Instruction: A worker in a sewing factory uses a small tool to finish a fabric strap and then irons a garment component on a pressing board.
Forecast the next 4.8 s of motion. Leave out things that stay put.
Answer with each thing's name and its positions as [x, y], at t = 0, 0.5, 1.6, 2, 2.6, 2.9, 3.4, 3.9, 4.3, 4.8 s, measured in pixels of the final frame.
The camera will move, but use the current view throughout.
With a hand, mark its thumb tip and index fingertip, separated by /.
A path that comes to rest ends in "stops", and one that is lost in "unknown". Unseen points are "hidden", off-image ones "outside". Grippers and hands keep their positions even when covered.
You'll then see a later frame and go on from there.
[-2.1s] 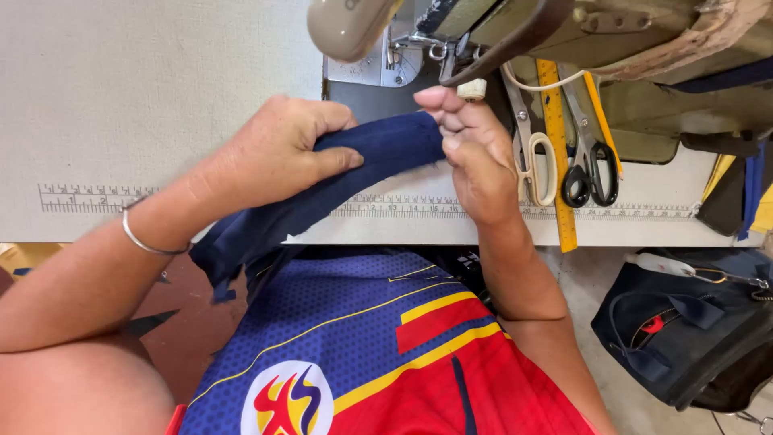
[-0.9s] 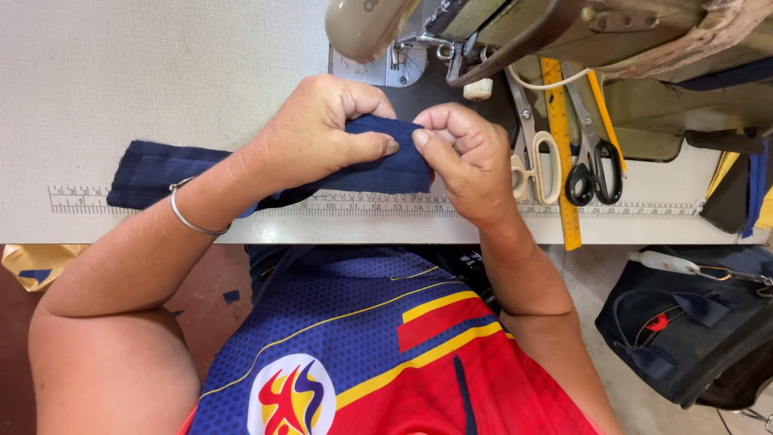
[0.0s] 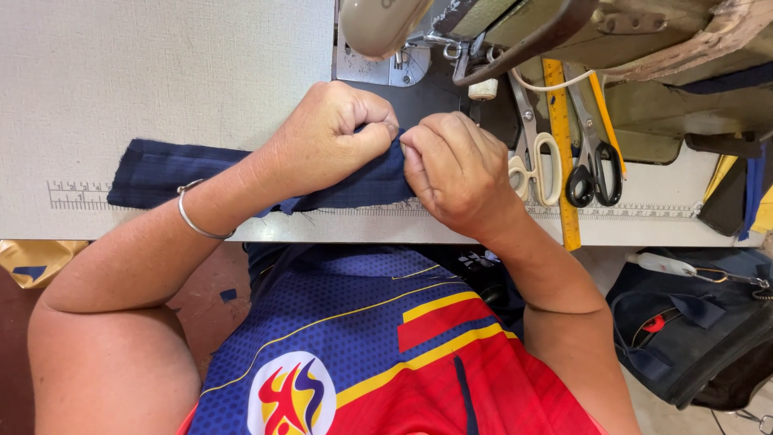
navy blue fabric strap: [254, 175] [249, 172] [251, 178] [252, 174] [251, 174] [252, 173] [241, 177] [238, 181] [238, 183] [236, 190]
left hand: [380, 132]/[374, 154] [393, 112]/[376, 150] [384, 148]/[377, 151] [382, 140]/[379, 145] [373, 142]/[380, 146] [381, 142]/[383, 144] [390, 192]/[385, 182] [384, 203]/[385, 195] [384, 201]/[384, 194] [383, 219]/[383, 213]
right hand: [411, 143]/[409, 139] [409, 144]/[406, 149] [402, 138]/[402, 137] [410, 151]/[413, 148] [401, 136]/[402, 132] [410, 147]/[409, 145] [403, 188]/[409, 198] [398, 201]/[399, 214] [401, 203]/[402, 213] [399, 223]/[403, 230]

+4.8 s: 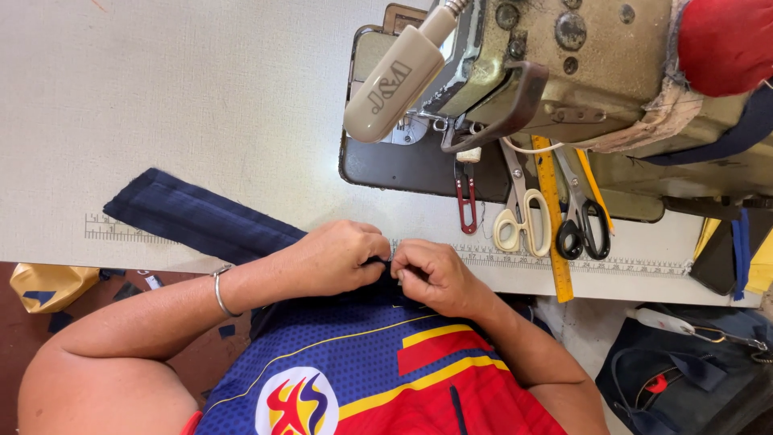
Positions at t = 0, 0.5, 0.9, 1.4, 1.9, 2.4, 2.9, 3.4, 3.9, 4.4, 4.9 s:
navy blue fabric strap: [248, 234] [241, 255] [241, 258] [246, 257] [253, 248] [256, 244] [256, 226] [297, 232] [292, 224] [255, 191] [277, 191]
left hand: [381, 266]/[382, 261] [367, 293]/[369, 294] [371, 298]/[375, 301] [376, 303]/[377, 300] [380, 300]/[370, 296] [380, 295]/[366, 293] [382, 250]/[377, 244] [354, 239]/[340, 230] [355, 216]/[334, 219] [351, 175]/[355, 174] [395, 218]/[396, 234]
right hand: [396, 271]/[400, 278] [382, 294]/[383, 302] [382, 296]/[383, 306] [403, 311]/[403, 316] [401, 311]/[401, 319] [407, 306]/[408, 312] [440, 251]/[431, 248] [415, 222]/[416, 219] [416, 224]/[428, 231] [419, 216]/[418, 215] [415, 233]/[414, 240]

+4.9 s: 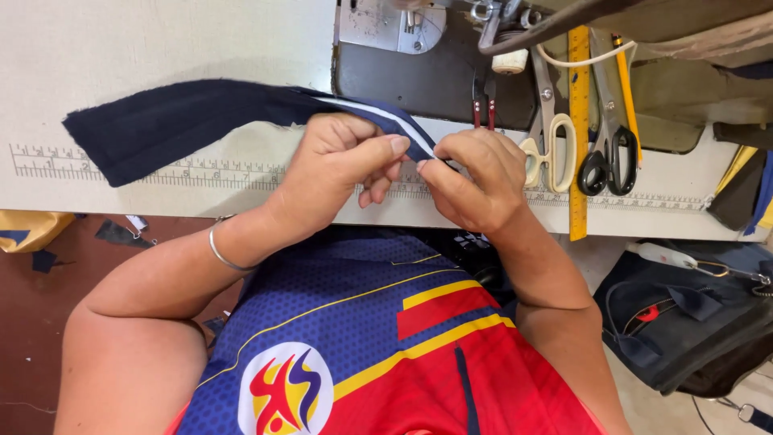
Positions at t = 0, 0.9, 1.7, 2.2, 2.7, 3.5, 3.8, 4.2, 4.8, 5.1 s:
navy blue fabric strap: [254, 105] [253, 102] [265, 123] [296, 140] [282, 139] [301, 146] [295, 143] [294, 142] [296, 135] [294, 135]
red-handled thread snips: [483, 105] [483, 105] [483, 105] [484, 125] [484, 141] [454, 143] [441, 143] [439, 142] [427, 135] [423, 129]
left hand: [402, 141]/[403, 162] [397, 130]/[401, 138] [408, 140]/[407, 150] [369, 134]/[363, 140] [393, 126]/[403, 134] [404, 119]/[400, 122] [402, 122]/[413, 127] [403, 117]/[415, 119] [411, 125]/[421, 133] [410, 127]/[418, 133]
right hand: [426, 159]/[424, 168] [474, 116]/[466, 120] [432, 135]/[427, 132] [473, 105]/[464, 111] [507, 88]/[502, 80] [416, 217]/[407, 201] [438, 145]/[428, 134] [436, 143]/[427, 136] [421, 142]/[426, 140] [422, 141]/[422, 140]

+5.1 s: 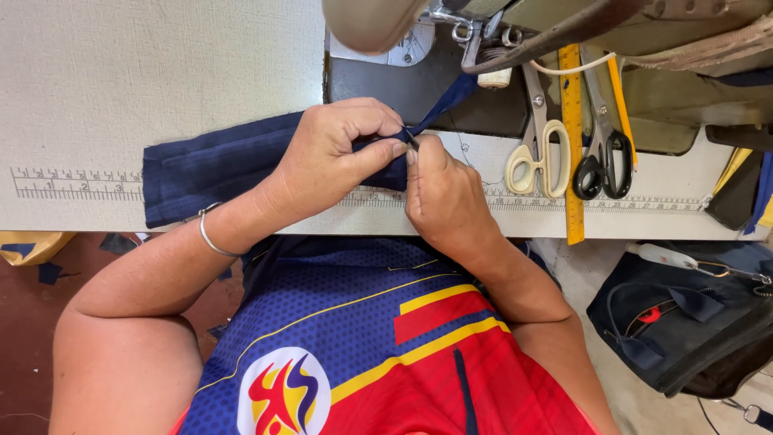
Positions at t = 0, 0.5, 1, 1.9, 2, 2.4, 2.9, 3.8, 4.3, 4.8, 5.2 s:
navy blue fabric strap: [284, 151] [271, 149] [270, 134] [281, 145] [281, 144] [281, 145] [281, 145] [273, 143] [278, 146] [297, 155] [319, 156]
red-handled thread snips: [412, 141] [441, 155] [442, 156] [418, 152] [416, 155] [414, 157] [414, 158] [437, 160] [441, 170] [465, 153] [414, 169]
left hand: [399, 140]/[406, 145] [392, 166]/[394, 166] [397, 178]/[374, 155] [382, 127]/[386, 137] [383, 129]/[389, 139] [385, 131]/[395, 141] [386, 136]/[395, 146] [392, 164]/[385, 158] [389, 165]/[376, 158] [385, 138]/[389, 139] [384, 137]/[368, 145]
right hand: [411, 152]/[412, 151] [418, 155]/[417, 159] [427, 153]/[425, 164] [426, 155]/[395, 158] [427, 156]/[393, 162] [422, 156]/[392, 166] [421, 155]/[393, 165] [410, 153]/[408, 159] [421, 163]/[423, 177] [450, 155]/[459, 118] [423, 163]/[395, 179]

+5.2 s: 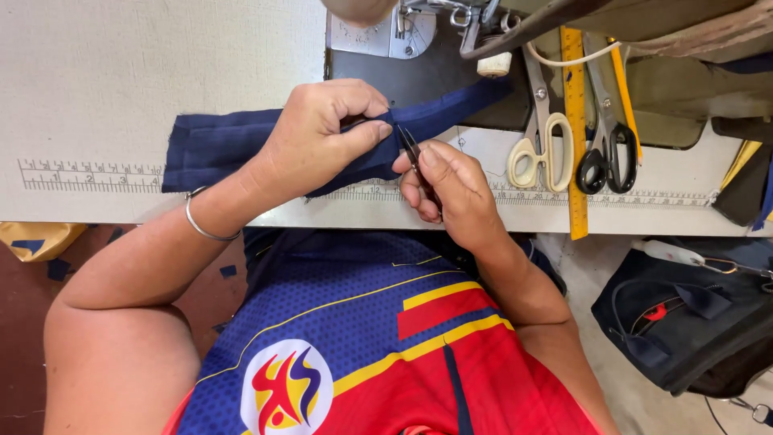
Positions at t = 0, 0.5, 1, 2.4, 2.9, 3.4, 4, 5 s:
navy blue fabric strap: [320, 145] [320, 146] [320, 146] [298, 130] [329, 138] [327, 133] stops
red-handled thread snips: [414, 157] [413, 158] [411, 154] [433, 156] [411, 155] [410, 150] [411, 149] [414, 157]
left hand: [385, 126]/[369, 134] [387, 130]/[374, 140] [390, 128]/[399, 136] [399, 165]/[373, 146] [387, 121]/[373, 124] [389, 129]/[376, 134] [389, 133]/[378, 141] [390, 124]/[394, 130]
right hand: [423, 152]/[397, 169] [421, 151]/[395, 170] [418, 147]/[398, 164] [414, 158]/[423, 166] [425, 162]/[400, 168] stops

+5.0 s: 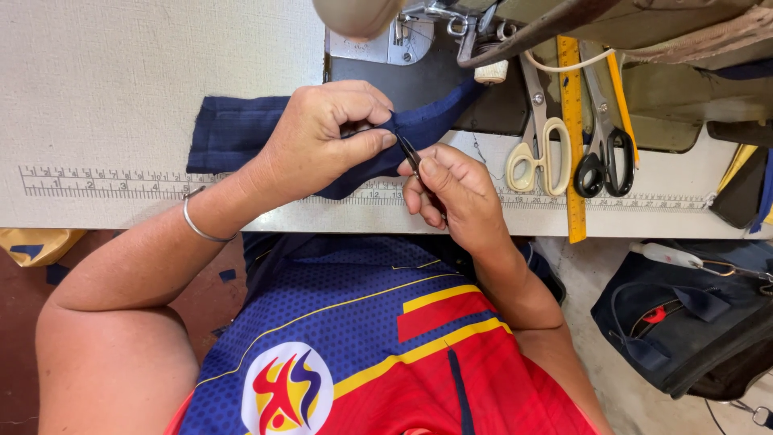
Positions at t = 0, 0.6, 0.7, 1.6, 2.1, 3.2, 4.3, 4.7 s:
navy blue fabric strap: [332, 135] [331, 135] [331, 135] [323, 129] [340, 146] [353, 143] stops
red-handled thread snips: [413, 161] [412, 157] [412, 157] [429, 150] [443, 151] [407, 157] [409, 153] [406, 148]
left hand: [389, 128]/[393, 134] [391, 135]/[396, 141] [390, 134]/[396, 139] [397, 152]/[394, 158] [375, 160]/[357, 148] [381, 133]/[376, 137] [382, 132]/[381, 134] [386, 133]/[382, 139]
right hand: [425, 159]/[401, 170] [427, 156]/[403, 165] [428, 158]/[402, 165] [407, 150]/[398, 142] [419, 150]/[425, 156] [418, 156]/[396, 167] stops

